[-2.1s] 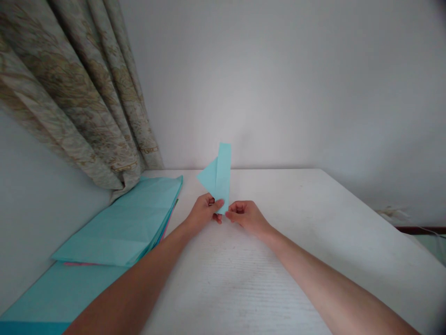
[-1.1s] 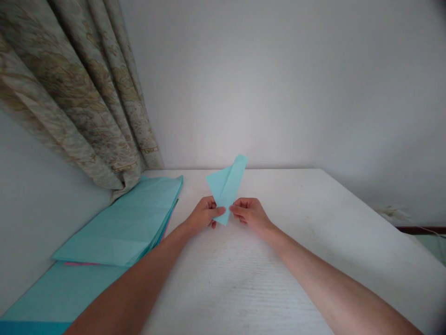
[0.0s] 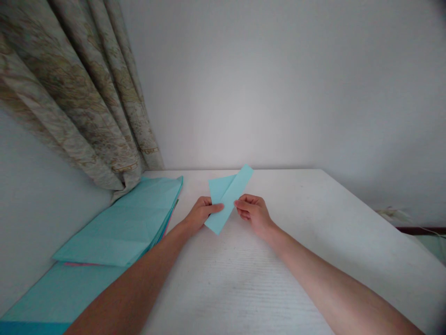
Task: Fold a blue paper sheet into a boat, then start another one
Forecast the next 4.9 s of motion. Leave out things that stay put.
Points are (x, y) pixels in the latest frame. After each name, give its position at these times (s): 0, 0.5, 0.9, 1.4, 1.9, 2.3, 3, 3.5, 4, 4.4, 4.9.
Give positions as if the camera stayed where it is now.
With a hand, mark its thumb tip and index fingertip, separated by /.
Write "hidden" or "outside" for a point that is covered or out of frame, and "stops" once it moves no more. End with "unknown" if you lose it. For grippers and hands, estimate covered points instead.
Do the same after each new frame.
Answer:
folded light blue paper: (226, 195) (224, 202) (223, 203) (223, 208) (220, 230) (218, 242) (216, 263) (213, 261) (214, 259) (216, 246) (210, 260)
left hand: (226, 205)/(225, 210) (225, 199)/(224, 195) (226, 206)/(226, 198) (227, 212)/(229, 203) (227, 210)/(228, 210) (227, 223)/(225, 225) (229, 219)/(221, 228) (229, 213)/(218, 225) (228, 212)/(224, 223) (226, 203)/(221, 214) (230, 214)/(228, 226)
right hand: (235, 202)/(240, 208) (231, 208)/(239, 213) (233, 206)/(240, 212) (238, 201)/(247, 208) (231, 215)/(243, 218) (233, 212)/(243, 216) (230, 208)/(239, 214) (229, 206)/(239, 214) (229, 205)/(238, 212) (224, 213)/(234, 219) (228, 207)/(239, 219)

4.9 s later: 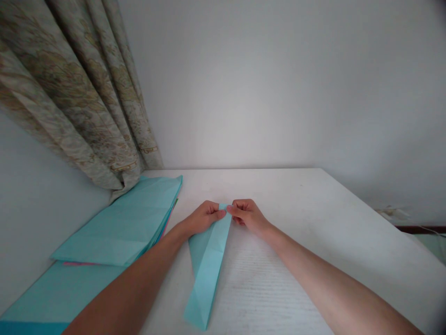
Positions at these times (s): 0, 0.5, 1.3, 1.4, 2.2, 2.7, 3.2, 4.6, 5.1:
folded light blue paper: (208, 259) (218, 232) (219, 209) (214, 203) (221, 210) (227, 206) (222, 208) (228, 208) (227, 211)
left hand: (229, 213)/(227, 225) (218, 193)/(211, 205) (220, 203)/(218, 203) (216, 198)/(215, 197) (222, 204)/(221, 205) (224, 200)/(225, 200) (227, 203)/(224, 200) (221, 206)/(223, 187) (217, 206)/(225, 191)
right hand: (227, 207)/(238, 218) (222, 218)/(231, 225) (226, 209)/(233, 216) (226, 209)/(234, 217) (229, 204)/(232, 212) (230, 201)/(231, 207) (224, 210)/(223, 212) (233, 209)/(225, 200) (238, 202)/(227, 192)

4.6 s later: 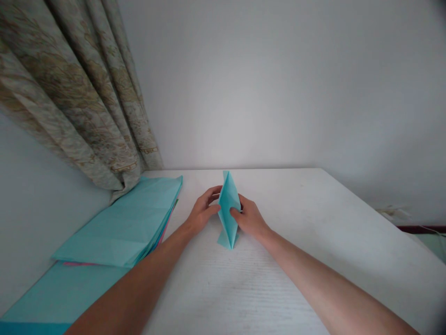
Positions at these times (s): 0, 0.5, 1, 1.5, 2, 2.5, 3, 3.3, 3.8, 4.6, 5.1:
folded light blue paper: (229, 208) (227, 212) (228, 215) (227, 221) (225, 226) (223, 228) (224, 215) (225, 212) (215, 189) (238, 179) (238, 182)
left hand: (221, 206)/(224, 188) (218, 207)/(225, 191) (222, 209)/(226, 196) (224, 201)/(221, 205) (223, 201)/(230, 199) (223, 205)/(223, 210) (222, 198)/(225, 197) (222, 197)/(225, 193) (207, 187)/(207, 195) (223, 201)/(223, 203) (225, 206)/(226, 208)
right hand: (233, 209)/(226, 201) (239, 202)/(228, 192) (237, 203)/(227, 194) (232, 203)/(225, 195) (233, 207)/(225, 208) (225, 216)/(225, 217) (236, 199)/(239, 184) (238, 198)/(233, 196) (225, 222)/(212, 214) (235, 199)/(234, 201) (237, 198)/(232, 192)

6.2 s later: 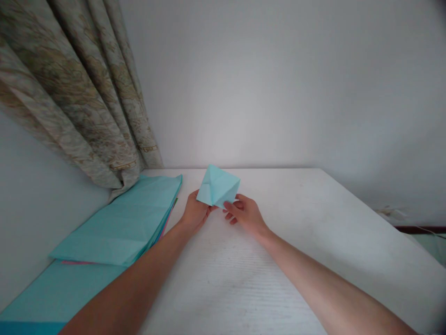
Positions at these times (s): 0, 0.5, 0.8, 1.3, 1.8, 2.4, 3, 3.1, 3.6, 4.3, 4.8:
folded light blue paper: (218, 186) (226, 184) (222, 192) (216, 189) (219, 196) (224, 208) (227, 217) (227, 226) (225, 223) (224, 208) (224, 207)
left hand: (221, 195)/(217, 192) (207, 190)/(215, 188) (216, 187)/(217, 191) (214, 188)/(214, 187) (213, 185)/(214, 189) (220, 194)/(220, 199) (214, 188)/(221, 199) (217, 192)/(222, 208) (222, 199)/(219, 208) (222, 197)/(221, 202) (219, 193)/(216, 203)
right hand: (225, 203)/(225, 198) (231, 199)/(231, 210) (228, 206)/(227, 214) (226, 204)/(225, 207) (233, 197)/(234, 206) (236, 195)/(237, 198) (234, 198)/(234, 202) (230, 203)/(232, 207) (229, 206)/(233, 210) (236, 194)/(239, 200) (226, 206)/(225, 204)

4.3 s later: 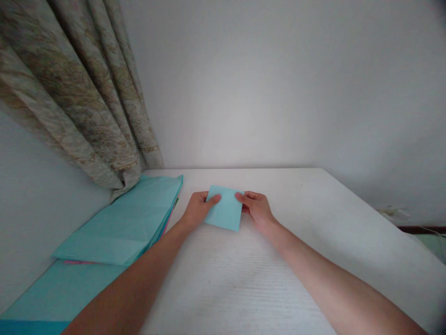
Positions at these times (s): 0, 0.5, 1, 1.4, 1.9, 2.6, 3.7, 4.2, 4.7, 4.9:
folded light blue paper: (224, 207) (225, 206) (225, 206) (224, 203) (220, 197) (223, 207) (234, 202) (232, 194) (227, 186) (226, 186)
left hand: (223, 196)/(222, 202) (219, 193)/(217, 203) (218, 192)/(217, 201) (224, 199)/(222, 202) (221, 197)/(219, 196) (221, 195)/(217, 203) (227, 204)/(228, 208) (229, 204)/(223, 220) (224, 197)/(217, 211) (226, 199)/(222, 213)
right hand: (236, 194)/(240, 200) (227, 206)/(226, 204) (226, 206)/(224, 205) (226, 206)/(225, 205) (229, 201)/(231, 208) (234, 195)/(232, 202) (245, 187)/(245, 190) (236, 194)/(236, 197) (230, 199)/(232, 201) (230, 198)/(233, 205)

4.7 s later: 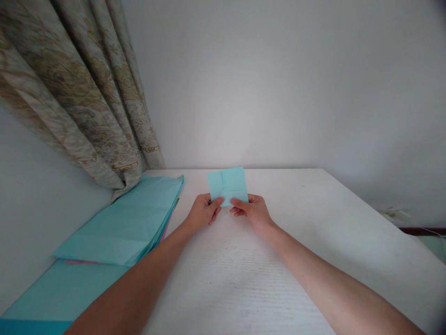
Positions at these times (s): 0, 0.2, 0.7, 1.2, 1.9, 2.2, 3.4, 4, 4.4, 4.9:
folded light blue paper: (228, 187) (226, 186) (225, 182) (222, 191) (224, 196) (226, 196) (228, 189) (230, 188) (231, 184) (229, 187)
left hand: (225, 198)/(218, 212) (226, 199)/(223, 214) (219, 191)/(217, 201) (212, 189)/(213, 203) (222, 195)/(216, 211) (224, 198)/(222, 212) (227, 197)/(220, 208) (234, 202)/(235, 212) (235, 204)/(232, 215) (234, 206)/(233, 209)
right hand: (231, 199)/(232, 202) (231, 199)/(234, 205) (234, 196)/(235, 203) (221, 212)/(221, 225) (231, 200)/(241, 215) (231, 200)/(237, 207) (243, 190)/(236, 200) (232, 197)/(236, 203) (235, 193)/(235, 200) (232, 196)/(234, 198)

